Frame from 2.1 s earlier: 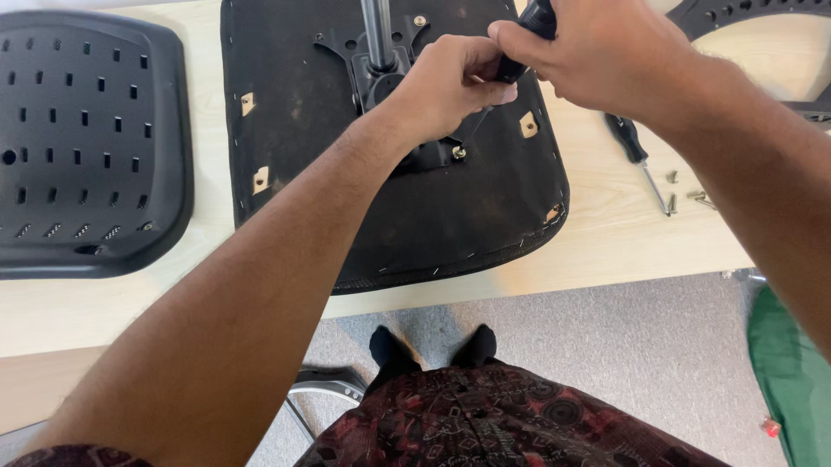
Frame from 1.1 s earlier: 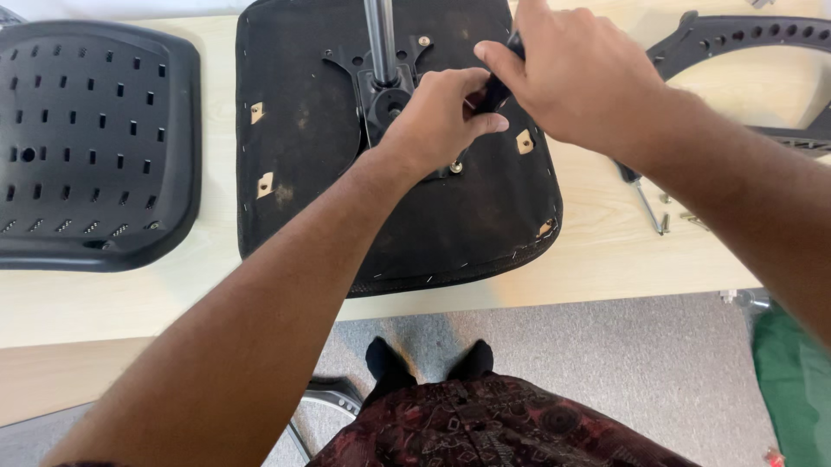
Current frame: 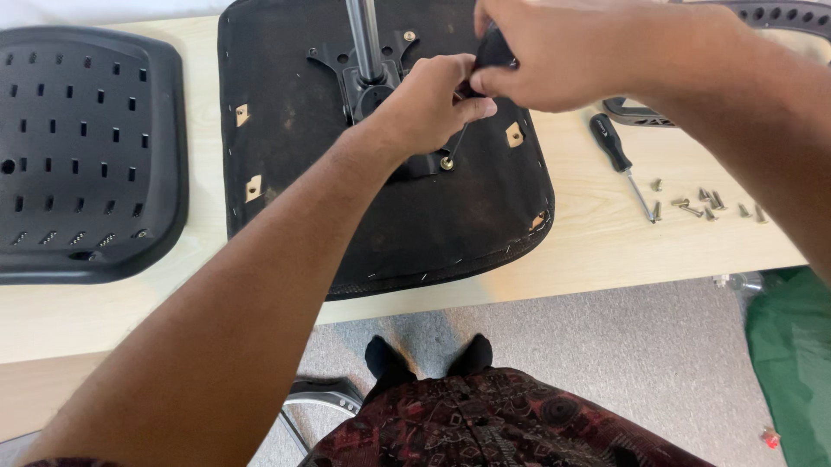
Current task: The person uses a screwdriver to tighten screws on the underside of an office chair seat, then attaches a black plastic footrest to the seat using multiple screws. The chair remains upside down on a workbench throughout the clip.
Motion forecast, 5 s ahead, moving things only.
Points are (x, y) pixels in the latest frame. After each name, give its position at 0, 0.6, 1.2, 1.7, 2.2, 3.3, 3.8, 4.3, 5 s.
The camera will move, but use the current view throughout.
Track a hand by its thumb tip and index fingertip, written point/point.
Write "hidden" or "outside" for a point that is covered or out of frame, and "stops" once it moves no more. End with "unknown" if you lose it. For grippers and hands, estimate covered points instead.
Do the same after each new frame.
large black-handled screwdriver: (480, 80) (478, 88) (466, 91) (457, 92) (452, 95) (469, 87) (472, 100) (470, 97) (477, 91)
left hand: (493, 107)/(477, 94) (487, 122)/(481, 106) (490, 134)/(463, 98) (478, 135)/(447, 108) (474, 131)/(435, 105) (477, 127)/(450, 120) (492, 148)/(448, 126) (490, 141)/(448, 115) (494, 121)/(462, 111)
right hand: (486, 81)/(504, 35) (486, 79)/(496, 39) (464, 93)/(487, 46) (459, 91)/(484, 48) (450, 89)/(482, 46) (458, 106)/(512, 64) (461, 94)/(514, 59) (466, 103)/(513, 64) (475, 103)/(506, 59)

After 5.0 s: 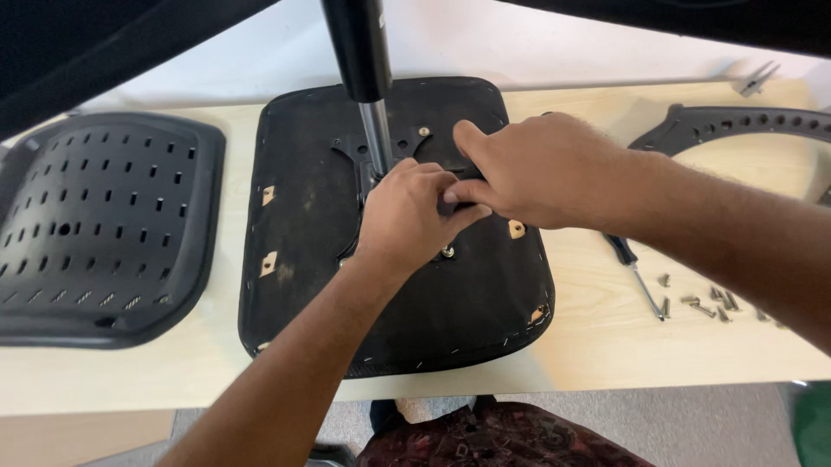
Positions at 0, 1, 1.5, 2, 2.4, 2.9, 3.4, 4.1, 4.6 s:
large black-handled screwdriver: (469, 187) (470, 196) (462, 192) (464, 196) (461, 198) (464, 201) (466, 202) (477, 210) (478, 202)
left hand: (484, 214)/(455, 202) (489, 230)/(468, 202) (480, 223)/(462, 199) (482, 238)/(455, 211) (487, 226)/(468, 213) (484, 242)/(473, 216) (485, 233)/(469, 205) (495, 254)/(460, 226) (496, 246)/(459, 206)
right hand: (465, 199)/(495, 161) (459, 210)/(483, 173) (468, 208)/(484, 172) (468, 206)/(491, 171) (473, 199)/(491, 173) (458, 202)/(489, 186) (477, 208)/(502, 174) (475, 222)/(531, 181) (490, 202)/(517, 166)

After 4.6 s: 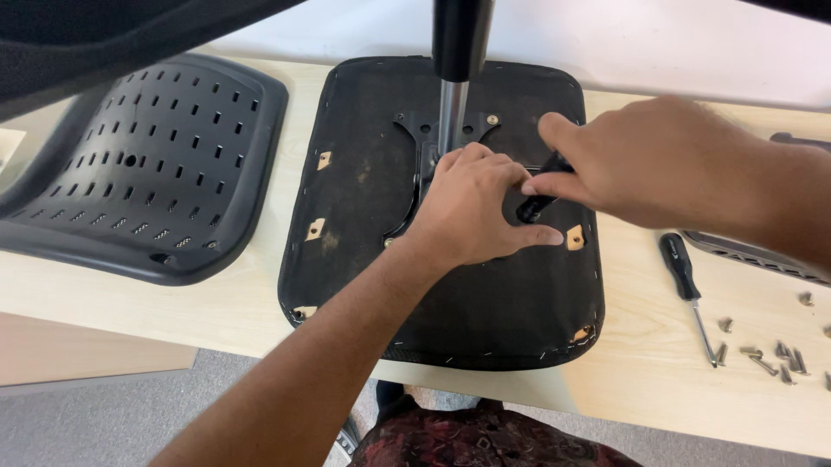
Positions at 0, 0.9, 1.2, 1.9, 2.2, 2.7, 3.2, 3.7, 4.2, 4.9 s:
large black-handled screwdriver: (540, 195) (550, 190) (541, 199) (540, 179) (534, 178) (533, 181) (532, 178) (538, 183) (535, 190) (536, 191)
left hand: (551, 243)/(518, 196) (556, 249)/(521, 201) (556, 226)/(531, 202) (535, 219)/(513, 193) (522, 212)/(512, 199) (541, 222)/(495, 200) (527, 225)/(510, 192) (535, 214)/(519, 193) (530, 232)/(511, 206) (545, 232)/(520, 198)
right hand: (554, 195)/(590, 162) (556, 170)/(609, 163) (554, 186)/(608, 165) (540, 165)/(612, 168) (544, 173)/(547, 137) (522, 164)/(582, 166) (550, 165)/(556, 125) (522, 176)/(543, 112) (524, 185)/(594, 185) (528, 186)/(595, 175)

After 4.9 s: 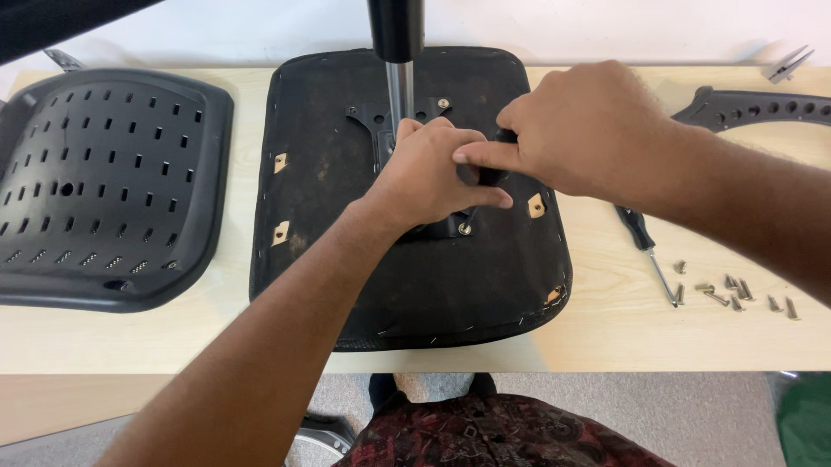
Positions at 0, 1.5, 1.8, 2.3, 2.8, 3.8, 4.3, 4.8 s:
large black-handled screwdriver: (492, 169) (499, 161) (499, 162) (494, 158) (495, 159) (471, 158) (482, 154) (509, 159)
left hand: (506, 208)/(478, 178) (472, 186)/(482, 154) (502, 195)/(475, 159) (496, 189)/(481, 168) (512, 187)/(485, 165) (502, 172)/(482, 144) (494, 175)/(467, 110) (341, 191)/(318, 156)
right hand: (484, 164)/(547, 147) (509, 147)/(540, 111) (502, 141)/(546, 129) (500, 151)/(504, 122) (483, 145)/(540, 132) (482, 169)/(482, 122) (479, 148)/(514, 125) (504, 154)/(510, 114)

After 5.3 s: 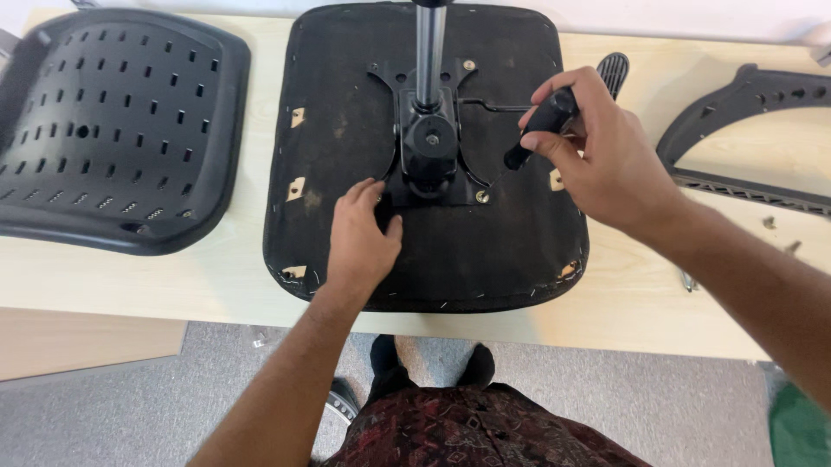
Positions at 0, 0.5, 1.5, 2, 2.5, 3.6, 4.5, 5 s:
large black-handled screwdriver: (532, 137) (520, 144) (508, 139) (529, 140) (548, 135) (529, 158) (548, 153) (553, 139)
left hand: (396, 218)/(379, 183) (406, 236)/(387, 199) (426, 244)/(396, 204) (470, 195)/(411, 131) (490, 158)/(464, 123) (474, 171)/(468, 152) (475, 153)/(467, 133) (468, 138)/(451, 116)
right hand: (529, 138)/(543, 107) (510, 135)/(540, 105) (491, 142)/(518, 105) (523, 126)/(526, 103) (600, 49)/(545, 92) (544, 77)/(544, 129) (580, 74)/(578, 124) (574, 59)/(589, 107)

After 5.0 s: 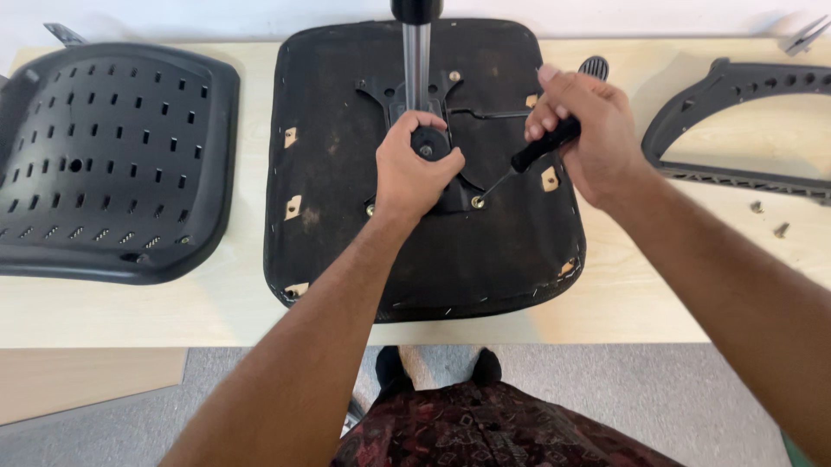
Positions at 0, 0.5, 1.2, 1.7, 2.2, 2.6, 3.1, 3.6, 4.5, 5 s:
large black-handled screwdriver: (538, 148) (532, 148) (582, 140) (518, 192) (536, 215) (518, 199) (384, 120) (427, 115) (296, 160) (308, 186)
black office chair seat with base: (422, 166) (422, 166) (422, 166) (422, 166) (422, 166) (422, 166) (422, 166) (448, 162) (452, 180) (452, 175)
left hand: (456, 150)/(438, 129) (454, 149)/(435, 129) (584, 176)/(547, 148) (550, 227)/(498, 230) (571, 276)/(505, 238) (536, 220)/(485, 230) (437, 142)/(392, 151) (463, 150)/(424, 157) (350, 183)/(319, 187) (366, 194)/(338, 207)
right hand: (552, 70)/(571, 115) (553, 63)/(569, 109) (617, 102)/(638, 76) (658, 196)/(679, 187) (572, 169)/(560, 188) (595, 71)/(613, 65) (587, 95)/(605, 63) (599, 88)/(621, 61) (465, 167)/(498, 145) (482, 154)/(509, 124)

